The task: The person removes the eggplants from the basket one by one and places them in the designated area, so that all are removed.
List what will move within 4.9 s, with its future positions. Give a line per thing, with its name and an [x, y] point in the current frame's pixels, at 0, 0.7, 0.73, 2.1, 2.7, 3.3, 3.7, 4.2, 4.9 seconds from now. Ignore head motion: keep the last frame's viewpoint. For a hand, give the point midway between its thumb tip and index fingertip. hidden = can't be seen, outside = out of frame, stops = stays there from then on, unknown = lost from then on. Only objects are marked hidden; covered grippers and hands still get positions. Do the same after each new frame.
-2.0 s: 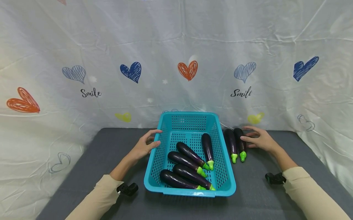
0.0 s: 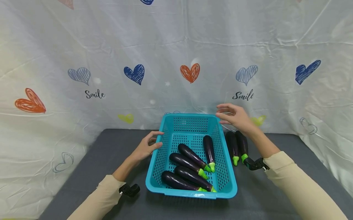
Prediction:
purple eggplant with green stem: [193, 156] [193, 156] [193, 156] [193, 156] [193, 156] [192, 155] [192, 151] stops
right hand: [216, 111] [198, 109] [197, 109] [177, 125] [176, 139] [177, 138] [182, 132] [182, 132] [181, 139]

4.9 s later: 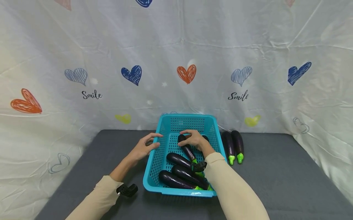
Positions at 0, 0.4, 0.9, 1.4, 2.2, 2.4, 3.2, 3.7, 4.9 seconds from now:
purple eggplant with green stem: [188, 149] [187, 147] [184, 145] [182, 138] [182, 133] [181, 133] [184, 125] [192, 123] [218, 127]
right hand: [178, 139] [178, 136] [177, 132] [178, 128] [180, 121] [180, 120] [184, 113] [192, 111] [219, 115]

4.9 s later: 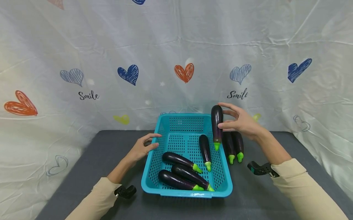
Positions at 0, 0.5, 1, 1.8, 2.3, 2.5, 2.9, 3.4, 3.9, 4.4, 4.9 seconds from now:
purple eggplant with green stem: [217, 126] [236, 127] [247, 135] [252, 142] [252, 144] [251, 144] [249, 144] stops
right hand: [218, 114] [237, 115] [245, 122] [253, 131] [253, 133] [252, 133] [249, 134] [247, 135] [247, 135] [251, 131] [252, 120]

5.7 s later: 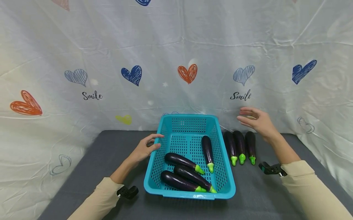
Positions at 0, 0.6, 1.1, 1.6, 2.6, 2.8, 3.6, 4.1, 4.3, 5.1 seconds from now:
right hand: [239, 114] [217, 107] [199, 103] [185, 108] [172, 122] [172, 126] [169, 140] [168, 149] [168, 150] [172, 142]

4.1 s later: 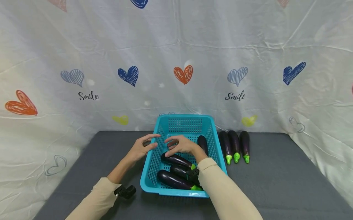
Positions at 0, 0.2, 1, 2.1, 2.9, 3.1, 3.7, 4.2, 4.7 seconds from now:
purple eggplant with green stem: [179, 161] [179, 160] [179, 156] [179, 151] [173, 145] [173, 144] [172, 139] [172, 138] [176, 138]
right hand: [164, 148] [164, 150] [168, 142] [170, 140] [169, 134] [169, 132] [169, 129] [168, 127] [172, 127]

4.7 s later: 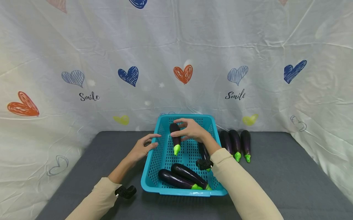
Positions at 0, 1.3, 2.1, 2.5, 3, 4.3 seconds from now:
purple eggplant with green stem: [176, 138] [188, 126] [205, 129] [210, 132] [220, 133] [255, 142]
right hand: [172, 127] [185, 117] [202, 120] [208, 122] [219, 123] [255, 133]

